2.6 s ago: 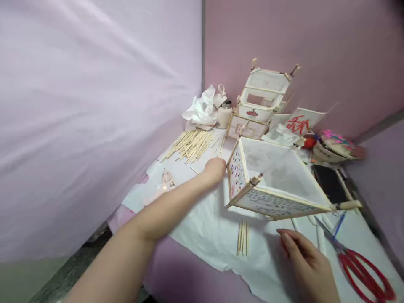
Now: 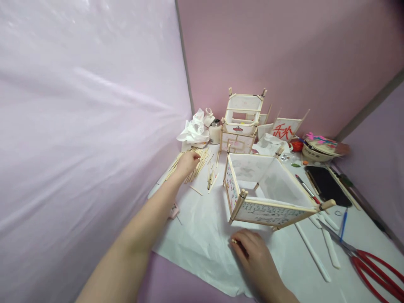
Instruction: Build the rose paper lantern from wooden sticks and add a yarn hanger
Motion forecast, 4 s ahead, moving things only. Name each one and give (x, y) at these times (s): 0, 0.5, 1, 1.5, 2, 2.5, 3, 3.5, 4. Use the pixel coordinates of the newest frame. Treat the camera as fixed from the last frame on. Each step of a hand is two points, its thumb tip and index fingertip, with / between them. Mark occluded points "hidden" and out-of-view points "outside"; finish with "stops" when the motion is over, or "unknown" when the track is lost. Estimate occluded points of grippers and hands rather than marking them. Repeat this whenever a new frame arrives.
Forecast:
right hand: (235, 242)/(232, 244) (235, 238)/(232, 240) (234, 241)/(232, 242) (232, 247)/(229, 248) (233, 248)/(231, 249) (233, 246)/(231, 248) (240, 242)/(237, 241) (240, 243)/(237, 239) (242, 249)/(236, 239)

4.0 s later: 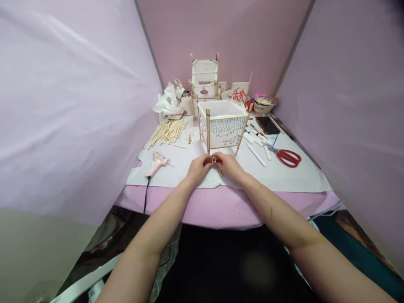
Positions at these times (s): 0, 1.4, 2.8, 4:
left hand: (212, 165)/(214, 161) (209, 165)/(210, 157) (211, 164)/(211, 166) (215, 158)/(210, 145)

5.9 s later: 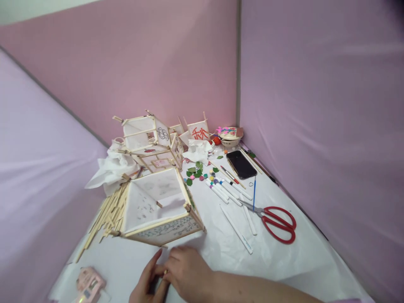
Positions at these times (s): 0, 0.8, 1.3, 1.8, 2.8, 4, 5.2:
small bunch of short wooden sticks: (165, 272) (163, 282) (163, 287) (164, 284) (164, 284) (166, 281) outside
short wooden stick: hidden hidden hidden (130, 269) (162, 285) (163, 283) hidden
left hand: (167, 273)/(160, 254) (125, 271)/(131, 260) (121, 225)/(121, 223) (126, 274)/(133, 266) (165, 287)/(165, 265) (166, 284)/(165, 263) outside/(83, 301)
right hand: (163, 278)/(168, 274) (164, 282)/(163, 288) (164, 285)/(163, 292) (164, 285)/(162, 291) (161, 290)/(161, 291) (164, 287)/(163, 288) (118, 285)/(115, 284)

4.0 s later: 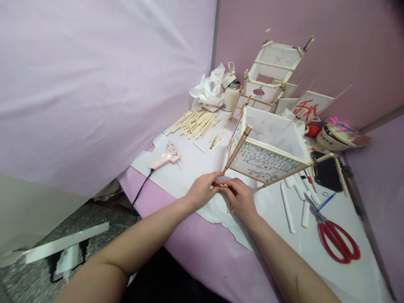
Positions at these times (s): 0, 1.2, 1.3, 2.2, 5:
small bunch of short wooden sticks: (223, 185) (181, 157) (181, 157) (212, 190) (214, 191)
left hand: (221, 187)/(225, 176) (188, 160)/(182, 152) (187, 160)/(181, 153) (214, 194)/(215, 177) unknown
right hand: (222, 187)/(221, 186) (198, 162)/(195, 160) (198, 153)/(194, 146) (213, 195)/(207, 186) (215, 195)/(213, 186)

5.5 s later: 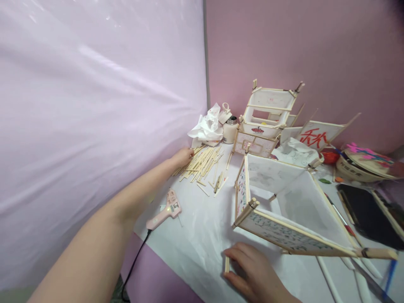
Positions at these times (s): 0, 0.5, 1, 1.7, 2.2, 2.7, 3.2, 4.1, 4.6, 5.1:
left hand: (191, 159)/(194, 158) (186, 165)/(187, 164) (196, 166)/(195, 166) unknown

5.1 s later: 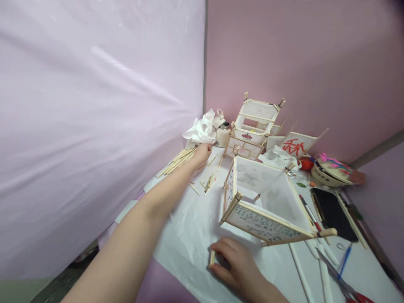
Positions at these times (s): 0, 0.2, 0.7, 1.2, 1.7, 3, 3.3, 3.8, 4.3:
small bunch of short wooden sticks: (212, 258) (214, 252) (220, 247) (219, 246) (218, 247) (214, 251) (214, 249) (220, 245) (230, 235)
short wooden stick: hidden (200, 163) (216, 242) (213, 238) hidden hidden hidden hidden hidden
left hand: (211, 152)/(212, 149) (203, 168)/(203, 162) (218, 240)/(216, 223) (215, 236)/(213, 219) (192, 173)/(195, 167) (212, 184)/(216, 180) (214, 177)/(217, 171) (222, 246)/(218, 231) (220, 232)/(214, 217)
right hand: (212, 265)/(211, 252) (214, 260)/(212, 248) (218, 254)/(217, 238) (218, 253)/(217, 238) (218, 254)/(217, 240) (215, 258)/(212, 244) (212, 259)/(212, 243) (213, 257)/(217, 237) outside/(250, 260)

